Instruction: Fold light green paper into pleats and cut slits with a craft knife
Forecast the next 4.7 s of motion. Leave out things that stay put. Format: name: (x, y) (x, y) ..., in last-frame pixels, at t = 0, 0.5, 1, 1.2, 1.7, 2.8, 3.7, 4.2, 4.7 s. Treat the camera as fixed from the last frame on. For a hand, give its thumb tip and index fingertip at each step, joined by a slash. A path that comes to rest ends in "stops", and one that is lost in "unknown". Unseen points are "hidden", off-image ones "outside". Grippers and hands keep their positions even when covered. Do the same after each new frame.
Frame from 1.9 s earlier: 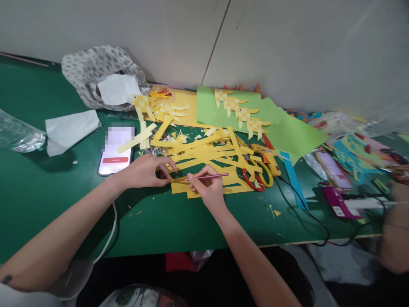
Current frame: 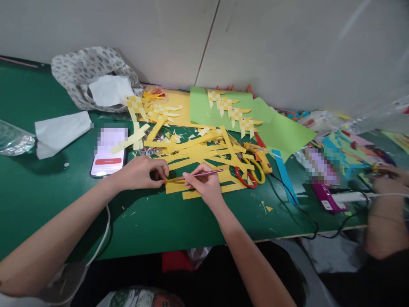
pink craft knife: (204, 173) (211, 171) (233, 169) (223, 172) (203, 173) (219, 175) (220, 174) (202, 185) (245, 172)
wide folded yellow paper strip: (190, 183) (190, 183) (191, 182) (192, 182) (191, 183) (203, 132) (191, 148) (179, 157) (172, 187)
narrow yellow paper strip: (216, 190) (221, 189) (231, 187) (225, 191) (217, 194) stops
left hand: (161, 181)/(166, 177) (161, 180)/(164, 179) (161, 180)/(164, 178) (161, 180)/(164, 178) (160, 180)/(164, 178) (171, 161)/(157, 160) (178, 171)/(163, 168) (174, 161)/(160, 159) (165, 172)/(170, 172)
right hand: (182, 175)/(192, 177) (192, 171)/(202, 174) (212, 167)/(221, 171) (204, 169)/(213, 173) (181, 176)/(192, 177) (197, 166)/(213, 167) (195, 167)/(212, 169) (175, 191)/(192, 183) (228, 157)/(235, 164)

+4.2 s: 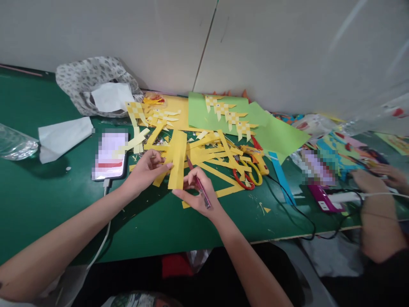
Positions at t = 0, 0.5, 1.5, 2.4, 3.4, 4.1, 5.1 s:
pink craft knife: (200, 186) (240, 173) (233, 171) (228, 175) (204, 180) (212, 176) (222, 176)
wide folded yellow paper strip: (178, 159) (171, 188) (178, 180) (176, 186) stops
left hand: (173, 164)/(159, 162) (164, 174)/(169, 174) (171, 176)/(173, 170) (172, 183)/(177, 176) (171, 182)/(177, 181) stops
right hand: (174, 192)/(191, 185) (224, 159)/(231, 166) (215, 174)/(231, 171) (229, 163)/(212, 165) (180, 180)/(187, 183) (186, 179)/(192, 181) (197, 178)/(203, 180)

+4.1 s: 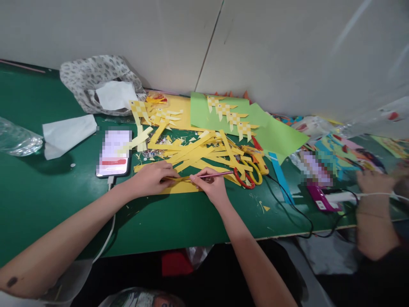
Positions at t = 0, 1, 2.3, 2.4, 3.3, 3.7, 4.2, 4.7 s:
pink craft knife: (215, 175) (225, 175) (234, 174) (234, 174) (242, 173) (246, 175) (227, 176) (210, 175)
right hand: (190, 177)/(195, 180) (199, 176)/(206, 178) (211, 175)/(215, 177) (211, 175)/(215, 177) (218, 174)/(223, 176) (222, 174)/(228, 176) (203, 176)/(208, 178) (186, 178)/(193, 180)

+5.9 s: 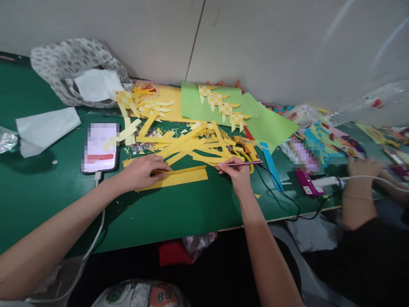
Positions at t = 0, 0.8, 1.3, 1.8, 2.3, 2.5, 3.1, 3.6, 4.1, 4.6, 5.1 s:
pink craft knife: (242, 164) (203, 168) (221, 164) (245, 162) (210, 180) (213, 172) (218, 171) (223, 168) (212, 170) (187, 184) (227, 172)
wide folded yellow paper strip: (171, 177) (171, 178) (171, 178) (171, 177) (171, 173) (174, 158) (187, 171) (197, 159) (195, 169) (199, 166) (192, 172)
narrow yellow paper strip: hidden hidden hidden hidden hidden hidden (158, 168) (163, 143) (172, 122) stops
left hand: (167, 173)/(170, 172) (167, 173)/(170, 172) (167, 173)/(170, 172) (167, 174)/(170, 172) (169, 167)/(168, 169) (168, 158)/(166, 160) (166, 153)/(160, 158) (165, 156)/(159, 134) (164, 151)/(164, 166) (168, 156)/(168, 166) (172, 169)/(167, 160)
right hand: (217, 163)/(223, 166) (179, 170)/(184, 172) (196, 167)/(202, 168) (217, 160)/(223, 163) (200, 165)/(195, 163) (197, 161)/(210, 161) (194, 158)/(210, 159) (200, 157)/(215, 158) (202, 165)/(197, 170) (181, 172)/(180, 177) (212, 154)/(203, 156)

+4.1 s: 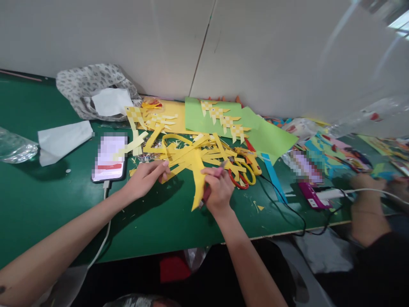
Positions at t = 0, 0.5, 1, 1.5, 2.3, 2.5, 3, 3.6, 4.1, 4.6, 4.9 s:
pink craft knife: (214, 181) (190, 194) (228, 183) (224, 177) (209, 176) (208, 178) (209, 178) (202, 179) stops
wide folded yellow paper strip: (198, 179) (202, 176) (194, 182) (193, 186) (195, 187) (197, 188) (196, 184) stops
left hand: (169, 162)/(169, 176) (172, 167)/(172, 176) (176, 179)/(171, 170) (169, 179)/(171, 181) (168, 184)/(173, 177) (170, 182)/(173, 178) (168, 182)/(168, 183) stops
right hand: (204, 176)/(200, 180) (185, 182)/(183, 187) (214, 165)/(205, 167) (204, 168)/(203, 174) (185, 176)/(192, 182) (183, 177)/(190, 183) (183, 176)/(189, 181) (176, 180)/(184, 183) stops

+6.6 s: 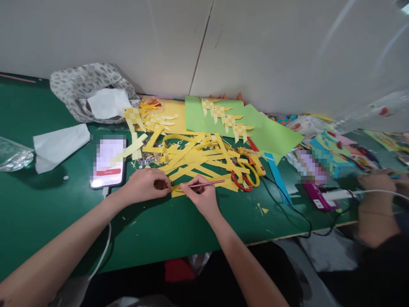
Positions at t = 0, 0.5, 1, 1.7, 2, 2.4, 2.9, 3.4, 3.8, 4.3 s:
pink craft knife: (205, 184) (211, 183) (228, 180) (214, 182) (229, 180) (209, 185) (215, 180) (220, 180) (210, 184) (210, 185)
wide folded yellow paper strip: (199, 188) (200, 188) (199, 187) (199, 188) (198, 188) (199, 189) (199, 188) (189, 190) stops
left hand: (168, 188)/(168, 189) (170, 190)/(169, 191) (171, 190)/(169, 191) (170, 190)/(169, 191) (170, 190)/(169, 191) (169, 189)/(169, 190) (170, 190)/(169, 190) (162, 187)/(159, 185) (172, 192)/(171, 186) (171, 192)/(169, 190)
right hand: (181, 185)/(187, 190) (184, 186)/(192, 190) (204, 181)/(212, 186) (189, 185)/(197, 188) (204, 181)/(211, 185) (185, 188)/(191, 190) (192, 183)/(200, 186) (196, 181)/(204, 185) (184, 185)/(191, 189) (185, 188)/(192, 191)

